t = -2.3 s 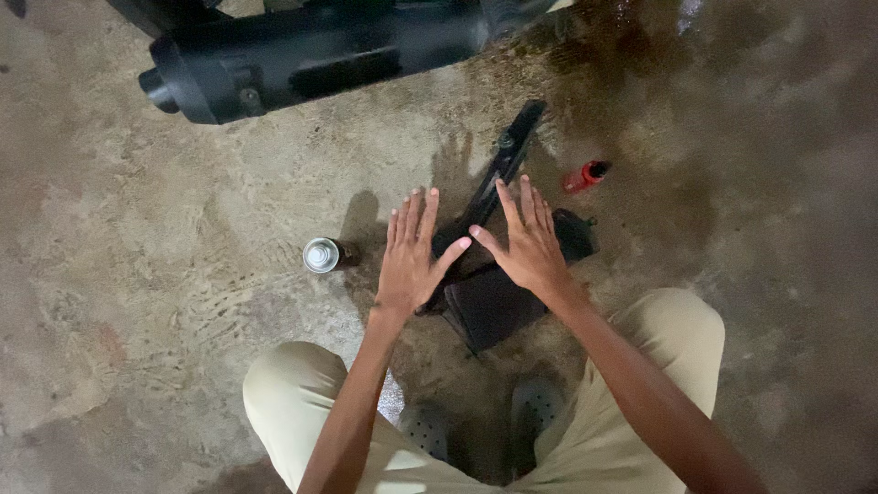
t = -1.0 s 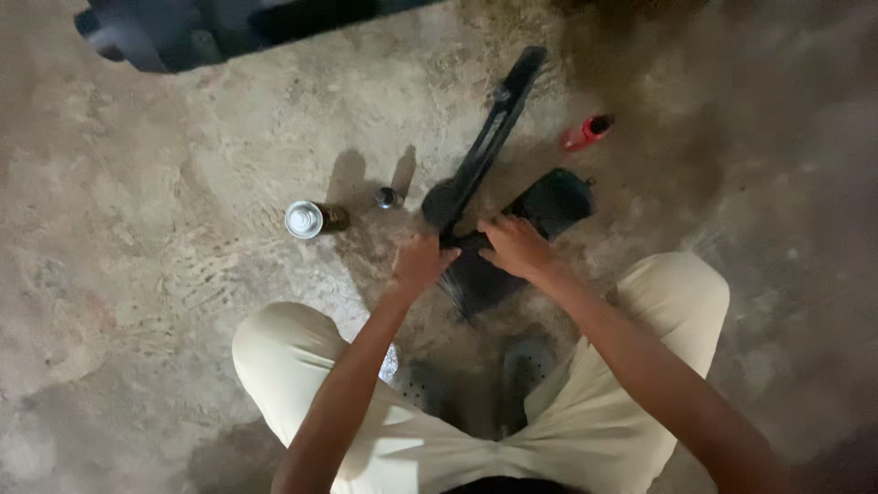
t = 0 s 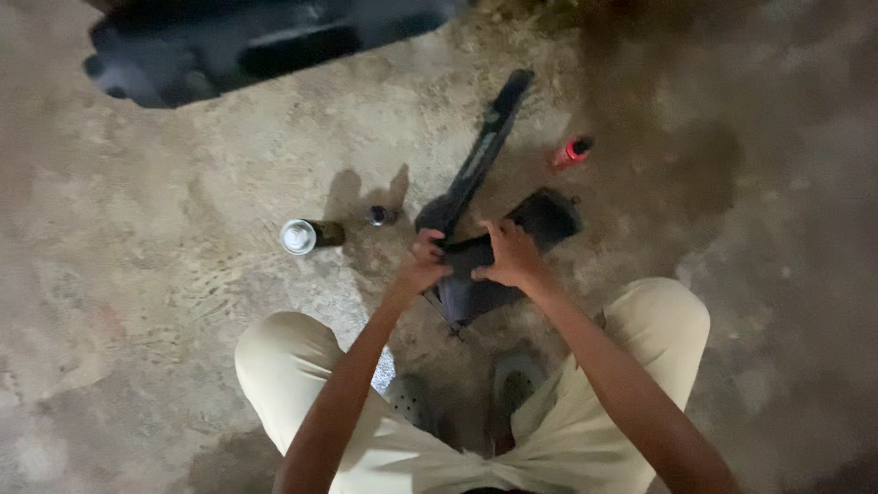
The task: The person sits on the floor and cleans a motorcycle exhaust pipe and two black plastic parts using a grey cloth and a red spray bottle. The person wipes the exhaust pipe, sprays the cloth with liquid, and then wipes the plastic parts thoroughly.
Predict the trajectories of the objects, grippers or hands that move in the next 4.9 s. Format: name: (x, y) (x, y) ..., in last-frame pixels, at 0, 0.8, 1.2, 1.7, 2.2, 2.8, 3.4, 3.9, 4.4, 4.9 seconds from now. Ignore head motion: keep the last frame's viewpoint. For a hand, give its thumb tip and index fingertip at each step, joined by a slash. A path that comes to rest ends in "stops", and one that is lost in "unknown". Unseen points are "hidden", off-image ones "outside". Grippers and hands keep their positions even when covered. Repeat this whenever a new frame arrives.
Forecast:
grey cloth: (473, 281) (471, 245) (446, 204) (425, 132) (270, 42) (441, 81) (206, 41) (269, 48) (280, 15) (280, 132)
left hand: (449, 271)/(441, 240) (446, 215)/(439, 201) (423, 163)/(421, 173) (381, 140)/(381, 121) (279, 160)/(299, 155) (261, 165)/(276, 164) (244, 161)/(262, 164) (232, 159)/(258, 159) (231, 156)/(259, 159) (190, 160)/(211, 156)
right hand: (473, 274)/(486, 220) (508, 216)/(485, 215) (470, 184)/(449, 181) (447, 128)/(455, 118) (261, 101)/(279, 40) (438, 108)/(444, 142) (241, 107)/(207, 40) (301, 124)/(295, 43) (288, 72)/outside (256, 170)/(246, 128)

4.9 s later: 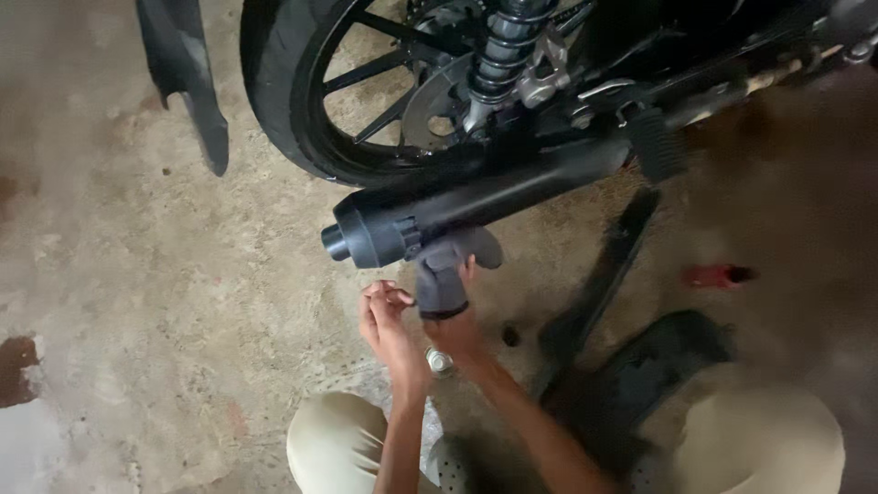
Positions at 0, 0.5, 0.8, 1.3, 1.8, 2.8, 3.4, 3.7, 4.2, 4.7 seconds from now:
grey cloth: (450, 268) (448, 248) (444, 187) (530, 206) (596, 192) (558, 194) (463, 242) (532, 195) (461, 293) (593, 295)
left hand: (374, 293)/(389, 289) (375, 292)/(390, 292) (393, 295)/(408, 294) (403, 292)/(421, 290) (422, 292)/(439, 295) (426, 293)/(441, 298) (414, 302)/(421, 288) (406, 304)/(426, 299) (401, 277)/(409, 271) (585, 280)/(571, 271)
right hand: (419, 296)/(417, 262) (420, 266)/(431, 224) (401, 208)/(411, 185) (544, 209)/(569, 187) (556, 179)/(612, 168) (530, 202)/(586, 186) (434, 292)/(449, 241) (494, 228)/(524, 191) (469, 277)/(466, 285) (683, 259)/(680, 271)

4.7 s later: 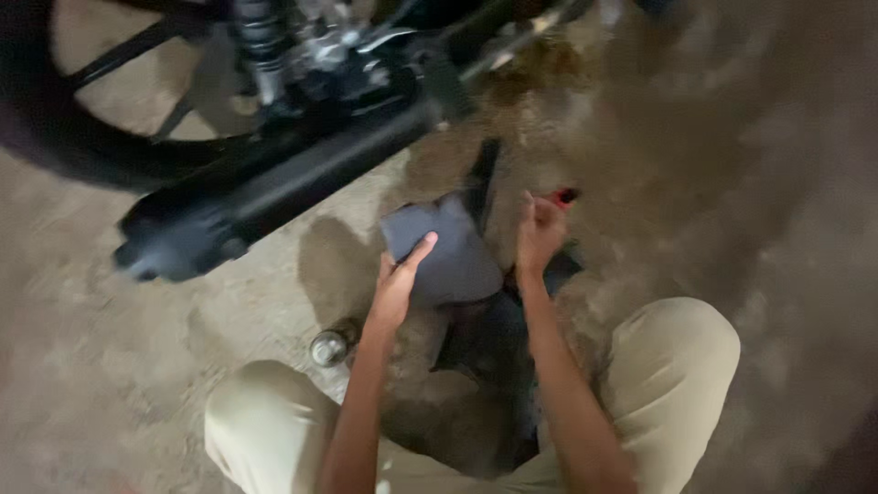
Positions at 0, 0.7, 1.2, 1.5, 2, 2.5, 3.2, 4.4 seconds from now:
grey cloth: (446, 251) (420, 241) (388, 250) (386, 250) (384, 240) stops
red spray bottle: (560, 200) (519, 194) (450, 282) (442, 289) (426, 290) (427, 286) (424, 291) (445, 285)
left hand: (430, 239)/(424, 233) (403, 236)/(396, 243) (368, 243)/(389, 241) (363, 241)/(383, 238) (351, 234)/(379, 234) (345, 239)/(373, 227) (356, 240)/(388, 233) (332, 234)/(360, 222)
right hand: (523, 195)/(530, 207) (497, 207)/(503, 194) (458, 218)/(439, 262) (433, 232)/(430, 272) (419, 257)/(436, 298) (417, 249)/(434, 290) (412, 260)/(434, 299) (431, 262)/(442, 294)

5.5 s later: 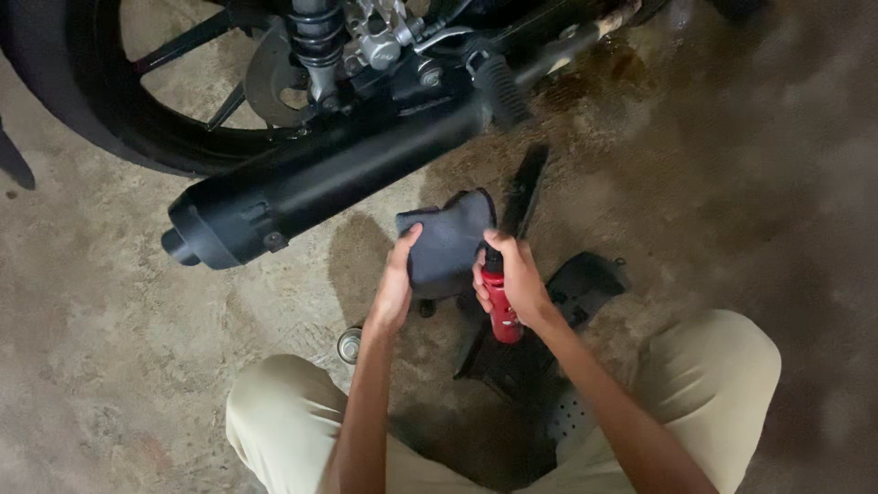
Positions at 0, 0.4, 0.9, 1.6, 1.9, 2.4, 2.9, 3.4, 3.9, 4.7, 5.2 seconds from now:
grey cloth: (447, 244) (447, 244) (444, 243) (451, 249) (457, 256) (447, 285) (437, 157) (440, 114) (470, 124) (398, 153) (406, 141)
red spray bottle: (501, 295) (503, 291) (478, 295) (571, 220) stops
left hand: (411, 229)/(436, 232) (411, 230)/(435, 235) (413, 231)/(436, 234) (404, 227)/(422, 226) (408, 232)/(433, 230) (415, 230)/(397, 230) (360, 293)/(360, 284) (337, 338)/(341, 325) (331, 300)/(341, 292) (363, 287)/(376, 287) (369, 284)/(383, 283)
right hand: (494, 230)/(486, 263) (502, 230)/(487, 250) (475, 253)/(473, 297) (563, 208)/(571, 212) (562, 206)/(610, 195) (480, 260)/(449, 273) (409, 179)/(449, 169) (432, 120)/(477, 104) (436, 145)/(468, 128) (363, 197)/(379, 162) (385, 175)/(389, 141)

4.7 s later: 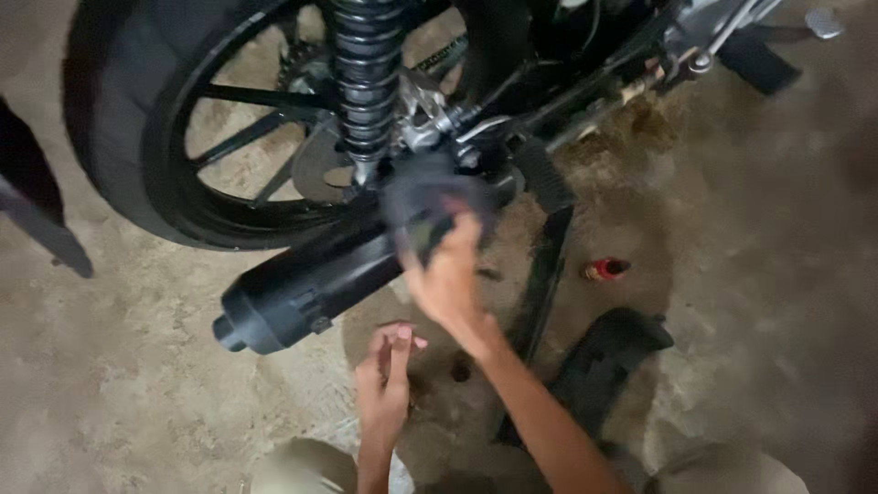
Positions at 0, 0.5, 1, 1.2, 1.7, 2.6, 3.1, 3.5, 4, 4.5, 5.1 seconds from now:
grey cloth: (436, 203) (444, 191) (365, 224) (341, 242) (317, 240) (375, 311) (484, 261) (367, 308) (346, 262) (350, 245) (374, 291)
left hand: (402, 334)/(413, 332) (409, 331)/(420, 328) (393, 334)/(399, 331) (371, 340)/(378, 333) (360, 336)/(365, 330) (302, 354)/(304, 344) (304, 348)/(314, 338) (289, 360)/(301, 352) (296, 351)/(312, 344) (291, 356)/(304, 350) (276, 371)/(290, 362)
right hand: (403, 245)/(418, 212) (423, 223)/(429, 192) (373, 275)/(376, 226) (363, 278)/(355, 227) (332, 261)/(341, 249) (371, 335)/(363, 306) (454, 297)/(469, 265) (355, 334)/(347, 305) (344, 316)/(358, 275) (328, 306)/(356, 266) (355, 326)/(359, 302)

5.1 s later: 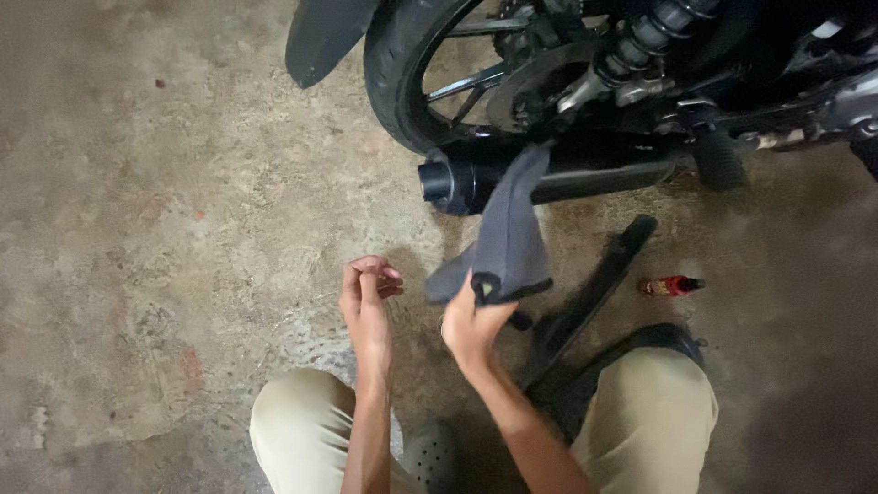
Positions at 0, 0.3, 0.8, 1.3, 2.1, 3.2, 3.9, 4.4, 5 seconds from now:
grey cloth: (505, 236) (464, 205) (459, 281) (389, 267) (474, 172) (423, 154) (535, 205) (601, 191) (568, 202)
left hand: (369, 265)/(384, 264) (376, 262)/(389, 261) (411, 266)/(439, 265) (354, 266)/(380, 243) (518, 199)/(483, 169) (374, 173)/(412, 141) (475, 186)/(504, 154) (576, 165)/(600, 146) (546, 174)/(566, 158)
right hand: (472, 258)/(483, 240) (441, 248)/(470, 207) (485, 246)/(469, 249) (554, 252)/(519, 255) (618, 258)/(565, 263) (625, 269)/(574, 275) (704, 287)/(617, 286) (767, 313)/(670, 302) (761, 320)/(661, 311)

